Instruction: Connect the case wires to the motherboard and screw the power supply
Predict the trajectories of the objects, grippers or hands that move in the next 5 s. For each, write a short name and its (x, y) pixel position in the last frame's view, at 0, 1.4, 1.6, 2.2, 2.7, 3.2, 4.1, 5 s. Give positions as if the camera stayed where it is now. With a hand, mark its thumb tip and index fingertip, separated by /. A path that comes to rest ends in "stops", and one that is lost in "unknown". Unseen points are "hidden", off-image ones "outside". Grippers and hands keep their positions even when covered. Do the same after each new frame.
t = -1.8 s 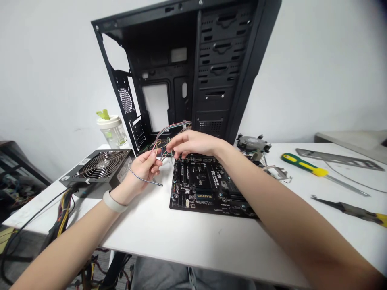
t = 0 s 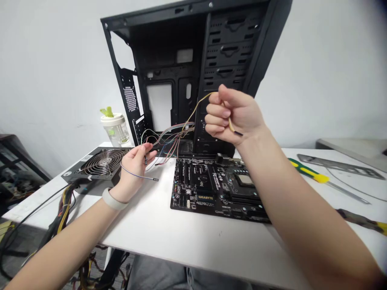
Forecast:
left hand: (148, 143)/(149, 145) (160, 154)/(162, 160) (163, 155)/(168, 164) (168, 157)/(170, 167) (167, 160)/(170, 166) (168, 160)/(172, 162) (170, 161)/(171, 165) (169, 157)/(172, 158)
right hand: (209, 89)/(219, 109) (176, 151)/(176, 156) (177, 158)/(177, 156) (176, 160)/(179, 157) (177, 163)/(178, 161) (178, 163)/(178, 162) (181, 162)/(176, 165) (174, 136)/(178, 142)

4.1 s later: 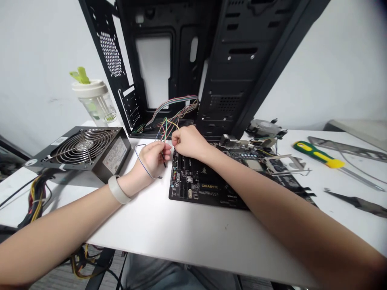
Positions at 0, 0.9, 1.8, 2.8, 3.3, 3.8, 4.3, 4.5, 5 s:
left hand: (167, 145)/(169, 150) (166, 140)/(170, 141) (174, 146)/(168, 157) (170, 145)/(169, 151) (171, 145)/(170, 150) (171, 149)/(170, 155) (172, 152)/(170, 158) stops
right hand: (180, 146)/(174, 149) (174, 112)/(178, 120) (165, 127)/(170, 134) (164, 140)/(167, 143) (162, 140)/(166, 143) (166, 145)/(166, 147) (170, 150)/(167, 150) stops

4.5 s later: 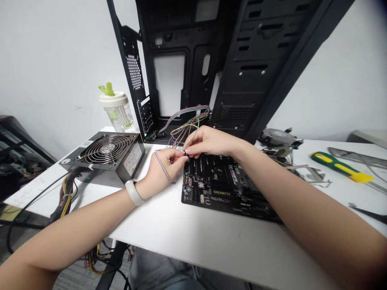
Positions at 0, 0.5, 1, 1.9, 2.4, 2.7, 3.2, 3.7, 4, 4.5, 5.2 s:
left hand: (186, 157)/(184, 161) (185, 158)/(184, 162) (187, 158)/(186, 162) (185, 158)/(183, 162) (185, 159)/(183, 163) (184, 158)/(182, 163) (180, 156)/(182, 160) (182, 168)/(184, 173) (182, 168)/(183, 173) (181, 166)/(184, 171) (182, 166)/(184, 170)

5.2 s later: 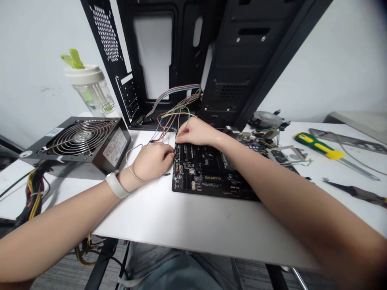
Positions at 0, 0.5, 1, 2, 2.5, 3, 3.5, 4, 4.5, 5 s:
left hand: (172, 153)/(174, 157) (173, 153)/(173, 157) (173, 154)/(174, 157) (171, 152)/(173, 156) (170, 152)/(173, 153) (169, 151)/(173, 147) (156, 130)/(153, 129) (162, 140)/(156, 127) (167, 139)/(170, 141) (168, 135)/(168, 131)
right hand: (178, 141)/(176, 143) (177, 141)/(176, 143) (179, 142)/(178, 144) (179, 143)/(177, 146) (176, 141)/(175, 142) (177, 142)/(175, 144) (176, 143)/(175, 145) (174, 137)/(177, 142) (183, 108)/(185, 103) (164, 133)/(177, 142)

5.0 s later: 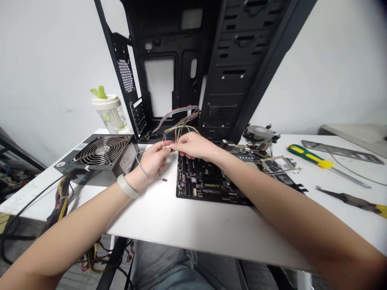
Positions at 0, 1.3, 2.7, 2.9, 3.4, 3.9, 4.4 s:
left hand: (172, 148)/(172, 144) (176, 168)/(177, 149) (176, 170)/(182, 153) (177, 170)/(183, 153) unknown
right hand: (169, 147)/(180, 154) (181, 159)/(180, 156) (181, 160)/(184, 161) (177, 161)/(183, 162) (179, 158)/(184, 160) (181, 157)/(185, 157) (179, 154)/(184, 157)

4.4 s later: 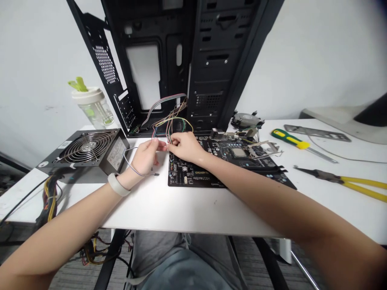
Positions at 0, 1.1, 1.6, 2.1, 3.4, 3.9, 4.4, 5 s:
left hand: (161, 134)/(165, 146) (177, 151)/(171, 147) (175, 159)/(172, 155) (172, 156)/(169, 155) (171, 156)/(171, 157) (158, 180)/(161, 179) (172, 160)/(173, 163) (174, 163)/(173, 167)
right hand: (169, 146)/(174, 148) (164, 146)/(167, 149) (177, 159)/(168, 156) (186, 233)/(186, 228) (185, 228)/(174, 214) (185, 220)/(174, 206) (182, 200)/(180, 197) (182, 201)/(182, 197)

